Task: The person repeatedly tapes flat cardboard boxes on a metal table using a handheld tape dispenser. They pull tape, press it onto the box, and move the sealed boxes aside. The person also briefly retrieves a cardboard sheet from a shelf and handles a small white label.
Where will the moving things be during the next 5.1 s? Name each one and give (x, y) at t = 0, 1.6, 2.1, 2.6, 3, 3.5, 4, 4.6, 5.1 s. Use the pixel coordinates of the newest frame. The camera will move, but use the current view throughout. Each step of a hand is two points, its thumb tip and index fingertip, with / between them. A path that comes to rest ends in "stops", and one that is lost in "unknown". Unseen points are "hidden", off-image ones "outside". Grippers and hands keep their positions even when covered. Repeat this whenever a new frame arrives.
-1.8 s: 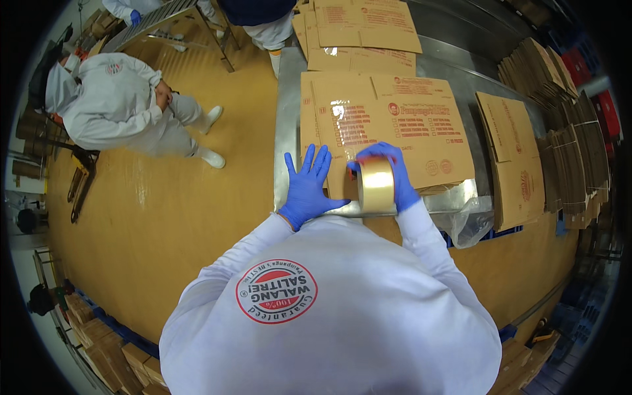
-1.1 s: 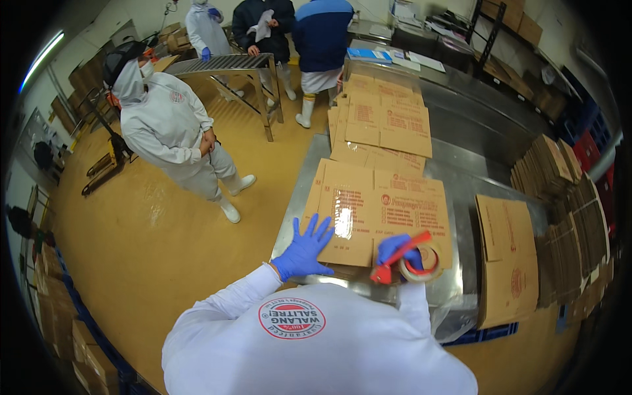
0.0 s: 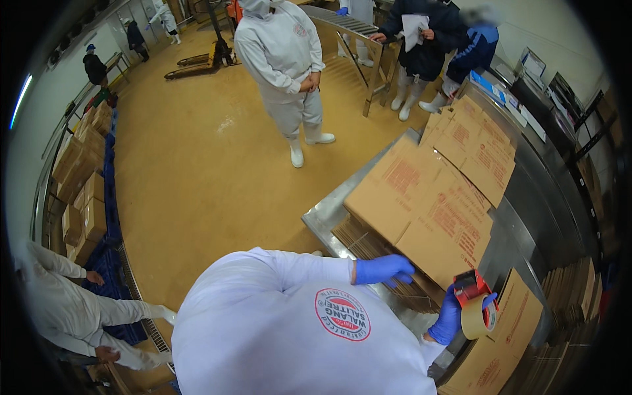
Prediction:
red tape dispenser with tape roll: (477, 306) (420, 206) (429, 246) (473, 214) (407, 193) (415, 192) (384, 205) (455, 231) (439, 203)
flat printed cardboard box: (423, 212) (432, 231) (432, 231) (432, 231) (432, 231) (434, 232) (421, 222) (468, 182) (472, 162)
left hand: (413, 267)/(416, 263) (368, 211)/(366, 171) (401, 228)/(390, 180) (378, 193)/(371, 171) (334, 217)/(322, 186) (369, 247)/(383, 204) (354, 222)/(365, 183) (429, 186)/(428, 152) (391, 196)/(395, 178)
right hand: (484, 295)/(480, 283) (400, 195)/(413, 186) (435, 236)/(428, 218) (467, 201)/(476, 192) (409, 179)/(413, 173) (425, 177)/(421, 173) (382, 190)/(386, 187) (461, 221)/(454, 214) (442, 186)/(450, 179)

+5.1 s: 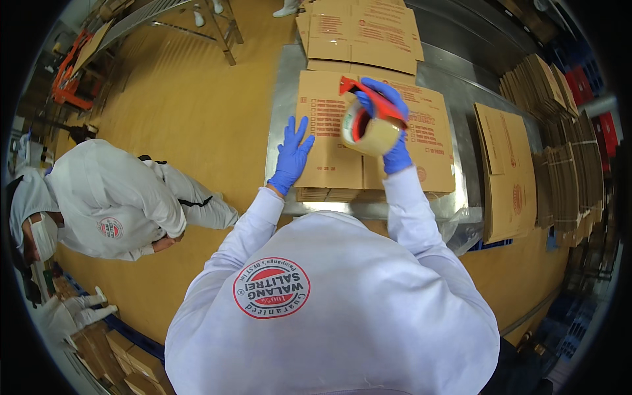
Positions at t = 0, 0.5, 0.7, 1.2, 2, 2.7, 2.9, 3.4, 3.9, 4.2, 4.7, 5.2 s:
red tape dispenser with tape roll: (371, 120) (328, 141) (338, 184) (335, 175) (354, 179) (500, 247) (523, 248) (489, 183) (356, 115) (368, 135) (370, 134) (431, 169)
flat printed cardboard box: (375, 133) (366, 132) (373, 141) (373, 129) (377, 132) (388, 139) (395, 34) (378, 125) (392, 120) (397, 134) (401, 131) (393, 105)
left hand: (313, 140)/(304, 118) (303, 143)/(303, 122) (308, 150)/(309, 128) (306, 147)/(306, 126) (310, 141)/(308, 122) (392, 196)/(414, 171) (421, 116)/(424, 83) (366, 178)/(371, 168) (347, 187)/(331, 142) (356, 196)/(340, 150) (356, 192)/(345, 152) (344, 128)/(342, 86)
right hand: (361, 100)/(365, 86) (320, 132)/(324, 116) (326, 175)/(332, 155) (327, 165)/(332, 154) (343, 178)/(337, 172) (506, 240)/(486, 235) (533, 239)/(514, 230) (493, 163)/(485, 158) (346, 103)/(349, 94) (363, 123)/(365, 113) (367, 116)/(356, 121) (413, 166)/(413, 159)

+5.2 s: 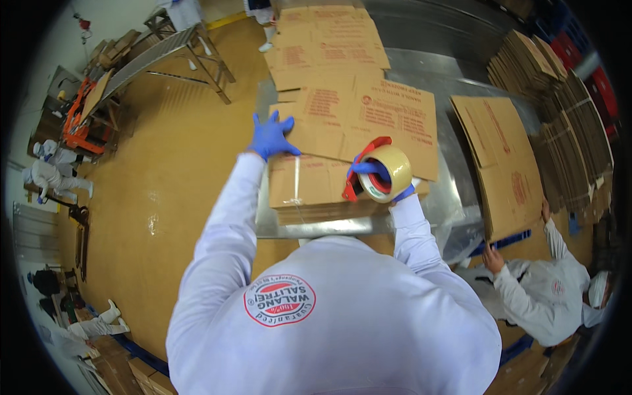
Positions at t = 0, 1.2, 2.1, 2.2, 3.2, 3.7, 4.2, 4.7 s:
red tape dispenser with tape roll: (379, 172) (467, 205) (457, 245) (458, 245) (377, 163) (352, 146) stops
flat printed cardboard box: (355, 120) (346, 45) (326, 64) stops
small white paper label: (417, 173) (417, 173) (414, 177) (414, 178) (299, 172) (303, 171) (372, 174) (408, 280)
left hand: (298, 157)/(289, 118) (336, 65)/(333, 53) (399, 172)/(404, 162) (399, 172)/(404, 162) (290, 176)/(284, 165) (296, 174)/(288, 160) (359, 172)/(362, 158) (399, 265)/(422, 238)
right hand: (358, 174)/(357, 168) (480, 188)/(457, 181) (468, 227)/(456, 221) (468, 228)/(456, 222) (381, 150)/(383, 139) (333, 172)/(329, 150) (384, 188)/(390, 175) (405, 287)/(415, 284)

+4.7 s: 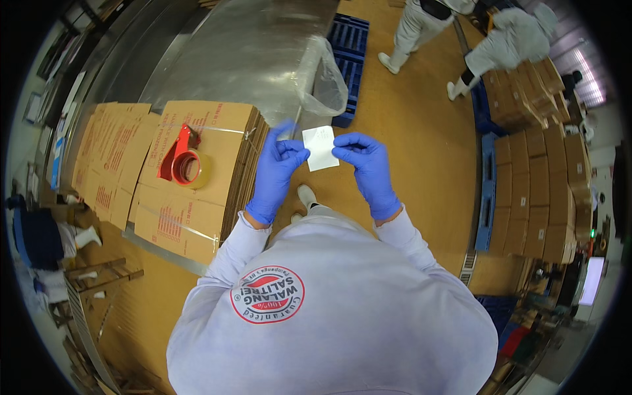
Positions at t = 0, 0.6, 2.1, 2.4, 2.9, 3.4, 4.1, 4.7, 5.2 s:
small white paper label: (320, 148) (344, 139) hidden hidden hidden hidden hidden hidden hidden
left hand: (306, 154)/(288, 122) (311, 145)/(296, 105) (321, 130)/(295, 123) (320, 135)/(296, 134) (280, 203)/(259, 206) (251, 244)/(235, 247) (217, 241)/(214, 242) (221, 246)/(219, 248) (225, 241)/(223, 242)
right hand: (335, 154)/(335, 141) (357, 143)/(357, 138) (326, 86)/(325, 85) (298, 86)/(293, 85) (189, 140)/(171, 128) (187, 153)/(177, 143) (190, 170)/(182, 160) stops

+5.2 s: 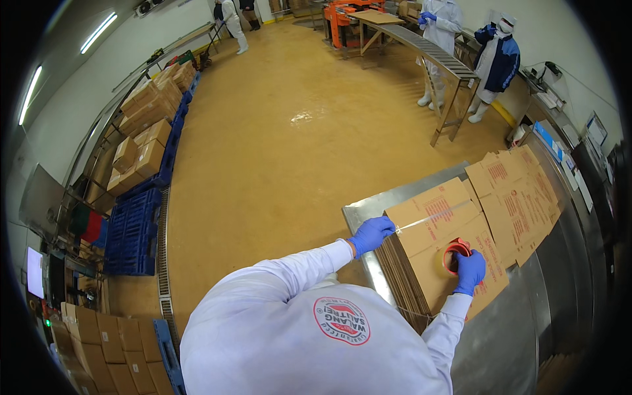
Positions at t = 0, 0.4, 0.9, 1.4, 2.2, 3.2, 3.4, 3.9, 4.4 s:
red tape dispenser with tape roll: (453, 258) (471, 250) (466, 257) (439, 254) (433, 252) (422, 210) (430, 222) (428, 229) (437, 247)
white plastic tie string: (402, 229) (401, 231) (407, 234) (409, 235) (405, 234) (403, 237) (408, 240) (403, 241) (408, 243)
left hand: (392, 232)/(393, 230) (390, 234)/(391, 232) (399, 238)/(398, 238) (402, 240)/(400, 240) (393, 238)/(393, 236) stops
right hand: (454, 255)/(464, 255) (476, 247)/(481, 239) (462, 249)/(477, 239) (452, 249)/(455, 245) (442, 241)/(450, 239) (435, 215)/(436, 215) (440, 226)/(440, 225) (441, 230)/(443, 228) (447, 244)/(447, 240)

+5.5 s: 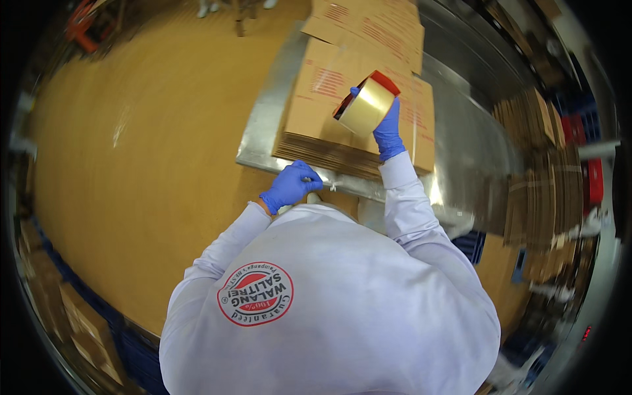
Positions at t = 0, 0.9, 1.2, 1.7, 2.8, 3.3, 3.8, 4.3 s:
red tape dispenser with tape roll: (366, 104) (471, 213) (472, 198) (466, 204) (412, 150) (434, 161) (398, 161) (393, 158)
white plastic tie string: (331, 187) (310, 189) (310, 189) (310, 189) (310, 189) hidden hidden hidden
white plastic tie string: (415, 153) (405, 169) (405, 170) (400, 167) (399, 177) (400, 175) (362, 177) (362, 174)
left hand: (320, 180)/(319, 178) (383, 181)/(382, 178) (387, 181)/(386, 179) (382, 174)/(382, 172) (384, 175)/(387, 173) (382, 176)/(382, 175) (347, 171)/(348, 172) (345, 171)/(348, 173)
right hand: (363, 94)/(367, 89) (459, 208)/(474, 197) (463, 191)/(470, 183) (459, 191)/(463, 189) (425, 144)/(420, 130) (437, 152)/(437, 138) (403, 153)/(403, 140) (395, 150)/(399, 135)

